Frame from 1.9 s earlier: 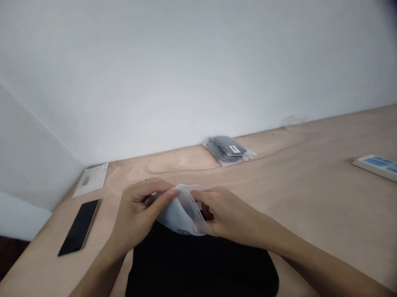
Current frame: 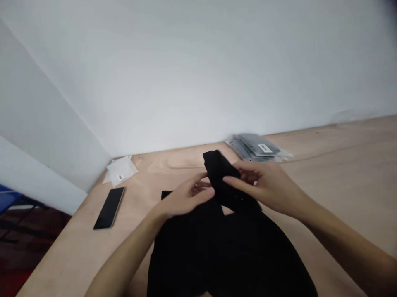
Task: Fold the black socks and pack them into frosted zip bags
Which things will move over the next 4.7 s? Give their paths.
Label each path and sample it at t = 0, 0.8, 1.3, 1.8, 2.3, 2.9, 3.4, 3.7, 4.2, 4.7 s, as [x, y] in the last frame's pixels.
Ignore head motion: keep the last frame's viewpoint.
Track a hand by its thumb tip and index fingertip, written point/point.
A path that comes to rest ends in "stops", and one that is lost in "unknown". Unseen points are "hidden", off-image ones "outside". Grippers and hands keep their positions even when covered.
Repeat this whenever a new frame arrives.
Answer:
black fabric garment: [228, 183] [221, 216] [213, 239] [213, 242] [206, 241] [207, 235] [204, 237] [218, 240] stops
left hand: [214, 187]/[215, 178] [176, 199]/[175, 206] [174, 224]/[172, 217] [170, 205]/[171, 209] [176, 208]/[179, 205] [173, 191]/[174, 191] [162, 280]/[155, 293] [184, 255]/[189, 240] outside/[199, 231] outside/[199, 232]
right hand: [221, 180]/[232, 187] [249, 195]/[248, 191] [246, 219]/[236, 209] [221, 199]/[221, 205] [205, 238]/[206, 230] [200, 288]/[192, 290] [212, 245]/[204, 206] [234, 296]/[210, 238] outside/[232, 243] [265, 153]/[267, 146]

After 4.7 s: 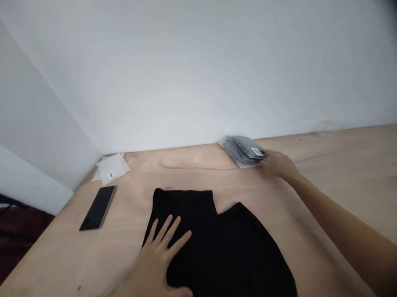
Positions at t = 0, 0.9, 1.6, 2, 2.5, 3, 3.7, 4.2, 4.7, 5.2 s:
frosted Rockbros zip bag: [249, 148] [287, 153] [217, 190] [214, 192] [216, 192] [183, 174] [199, 182] [200, 195] [205, 193] [117, 142]
black fabric garment: hidden hidden hidden hidden hidden hidden hidden [202, 200] [226, 157] [254, 154]
left hand: outside/[191, 233] [186, 248]/[189, 213] [207, 175]/[194, 186] [206, 174]/[191, 183] [206, 171]/[192, 191] [157, 142]/[149, 161] [179, 152]/[172, 173] [197, 163]/[208, 164] [194, 171]/[190, 170] [110, 143]/[111, 146]
right hand: [255, 156]/[258, 150] [300, 114]/[308, 110] [214, 156]/[213, 161] [217, 160]/[218, 170] [217, 166]/[218, 176] [217, 174]/[230, 184] [214, 169]/[206, 172] [208, 195]/[206, 199] [232, 148]/[233, 147] [261, 136]/[256, 132]

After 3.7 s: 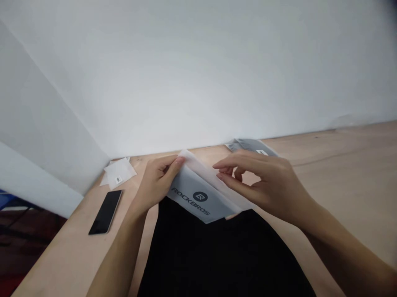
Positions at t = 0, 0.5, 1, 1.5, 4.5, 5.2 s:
frosted Rockbros zip bag: [203, 189] [205, 202] [211, 199] [122, 148] [124, 173] [124, 173]
black fabric garment: hidden [208, 206] [232, 160] [262, 157] [212, 255] [214, 254]
left hand: [183, 157]/[175, 178] [201, 168]/[213, 169] [198, 176]/[195, 175] [116, 148]/[117, 152] [174, 272]/[186, 255] [188, 262]/[182, 218]
right hand: [220, 174]/[211, 177] [214, 201]/[213, 205] [238, 151]/[240, 150] [269, 138]/[264, 134] unknown

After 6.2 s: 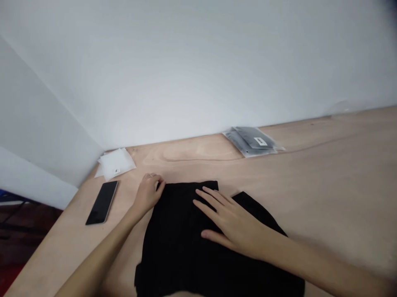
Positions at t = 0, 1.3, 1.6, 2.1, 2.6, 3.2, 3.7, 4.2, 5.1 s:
black fabric garment: [205, 238] [219, 242] stops
frosted Rockbros zip bag: [254, 138] [254, 138] [254, 138] [254, 138] [265, 135] [321, 142] hidden hidden hidden
left hand: [164, 181]/[165, 185] [193, 269]/[192, 212] [192, 234]/[187, 191] unknown
right hand: [203, 229]/[194, 203] [257, 287]/[231, 221] [247, 266]/[229, 210] [252, 160]/[253, 147] [280, 138]/[285, 135] [328, 98]/[331, 103] [220, 160]/[242, 166] [224, 172]/[234, 183] [226, 166]/[216, 173]

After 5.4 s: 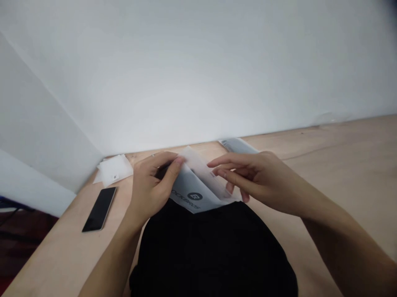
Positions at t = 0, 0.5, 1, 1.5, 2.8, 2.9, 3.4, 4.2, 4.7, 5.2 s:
frosted Rockbros zip bag: [198, 185] [205, 196] [186, 174] [115, 150] [119, 168] stops
black fabric garment: hidden [204, 202] [259, 133] [259, 143] [224, 165] [229, 164] [229, 174] [210, 227] [208, 229] [209, 240]
left hand: [181, 158]/[186, 168] [192, 163]/[198, 174] [171, 164]/[169, 166] [128, 156]/[124, 158] [215, 188]/[213, 175] [203, 179]/[205, 176] [180, 151]/[185, 156] [192, 194]/[193, 186] [137, 253]/[161, 238] unknown
right hand: [215, 175]/[204, 173] [207, 196]/[217, 202] [269, 127]/[266, 129] [261, 129]/[261, 129] [229, 142]/[226, 139] [241, 136]/[243, 124] [276, 144]/[272, 98] [252, 212]/[228, 204] [278, 235]/[264, 238] [256, 250]/[243, 251]

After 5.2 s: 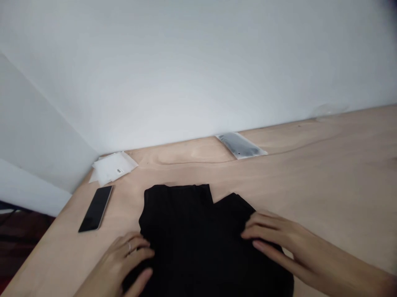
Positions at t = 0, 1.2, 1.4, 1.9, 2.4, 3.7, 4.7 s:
black fabric garment: [205, 238] [197, 241] [199, 243] [202, 241] stops
frosted zip bag with black garment: [240, 145] [240, 145] [240, 145] [240, 145] [240, 145] [235, 142] [208, 207]
right hand: [253, 245]/[240, 246] [198, 189]/[200, 192] [205, 188]/[206, 192] [238, 269]/[217, 229] [248, 268]/[231, 219] [236, 148]/[239, 144] [206, 175]/[216, 190]

